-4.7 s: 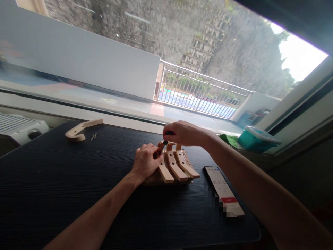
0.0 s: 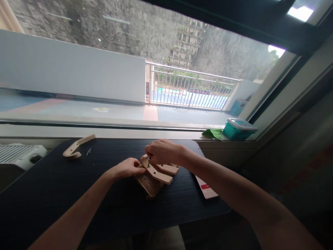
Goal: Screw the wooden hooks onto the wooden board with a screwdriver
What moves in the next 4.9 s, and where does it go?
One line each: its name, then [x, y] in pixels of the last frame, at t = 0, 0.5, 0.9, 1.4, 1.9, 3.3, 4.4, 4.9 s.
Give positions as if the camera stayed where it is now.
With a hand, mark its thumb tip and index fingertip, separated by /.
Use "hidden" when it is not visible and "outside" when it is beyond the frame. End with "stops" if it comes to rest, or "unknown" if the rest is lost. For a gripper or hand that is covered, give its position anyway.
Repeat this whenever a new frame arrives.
black-handled screwdriver: [149, 159] [152, 165] [151, 167] [151, 165] stops
left hand: [147, 170]/[143, 169] [149, 176]/[147, 166] [151, 174]/[148, 164] [153, 173]/[148, 163] [153, 173]/[148, 162] [152, 172]/[148, 162] [151, 188]/[155, 177] [153, 185]/[154, 173]
right hand: [153, 158]/[150, 157] [154, 164]/[152, 163] [151, 165]/[151, 164] [154, 163]/[153, 164] [154, 162]/[154, 163] [157, 159]/[154, 161] [153, 157]/[153, 161] [155, 159]/[154, 163]

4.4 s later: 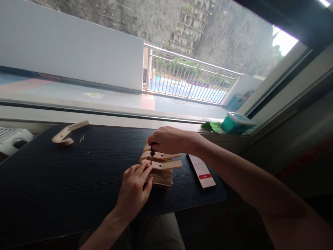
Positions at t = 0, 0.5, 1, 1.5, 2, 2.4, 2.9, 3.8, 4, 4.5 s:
left hand: [150, 177]/[154, 166] [152, 174]/[154, 163] [152, 174]/[154, 162] [152, 173]/[153, 162] [156, 181]/[154, 163] [149, 182]/[154, 164] stops
right hand: [155, 146]/[154, 151] [157, 149]/[155, 152] [155, 149]/[150, 151] [154, 147]/[155, 150] [153, 148]/[154, 152] [155, 149]/[155, 152] [157, 150]/[157, 153] [158, 157]/[159, 160] [156, 154]/[158, 157] [154, 154]/[154, 157]

